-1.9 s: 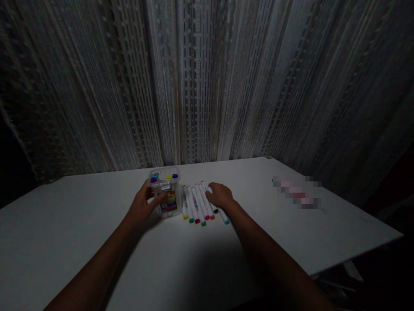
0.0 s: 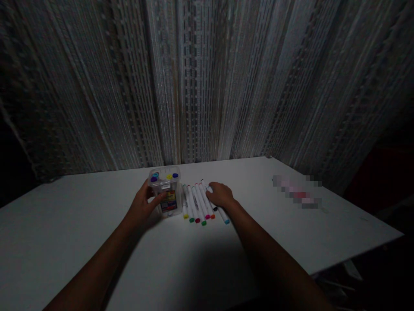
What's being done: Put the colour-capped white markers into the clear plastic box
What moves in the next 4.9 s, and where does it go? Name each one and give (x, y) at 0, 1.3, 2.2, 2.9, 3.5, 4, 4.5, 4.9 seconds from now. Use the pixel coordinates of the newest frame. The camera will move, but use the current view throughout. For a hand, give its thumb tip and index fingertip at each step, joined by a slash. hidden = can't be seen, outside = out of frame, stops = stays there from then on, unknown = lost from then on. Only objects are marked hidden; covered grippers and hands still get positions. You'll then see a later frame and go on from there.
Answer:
white marker with orange cap: (207, 200) (207, 200) (207, 200) (210, 201) (191, 141) (161, 177) (162, 183) (163, 188)
left hand: (166, 192)/(164, 182) (167, 192)/(164, 181) (166, 192)/(164, 181) (166, 191)/(163, 176) (165, 190)/(161, 173) (166, 191)/(163, 177) stops
right hand: (208, 192)/(208, 186) (208, 191)/(208, 187) (208, 191)/(208, 188) (205, 194)/(207, 192) (187, 142)/(193, 140) (151, 172)/(158, 168) (151, 189)/(157, 183) (158, 175)/(160, 172)

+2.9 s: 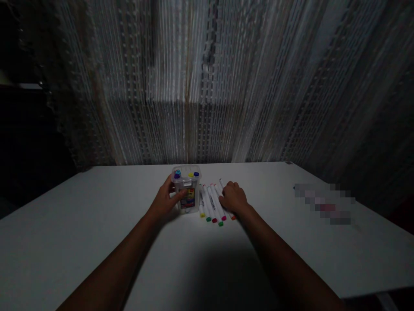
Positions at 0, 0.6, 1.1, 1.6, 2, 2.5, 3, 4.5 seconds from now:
white marker with orange cap: (226, 203) (217, 142) (184, 175) (185, 181) (186, 186) (185, 191) stops
right hand: (221, 196)/(224, 194) (212, 143)/(217, 141) (176, 169)/(181, 167) (174, 185)/(179, 180) (182, 173)/(183, 171) (178, 187)/(180, 178) (200, 172)/(198, 163) (213, 181)/(211, 177)

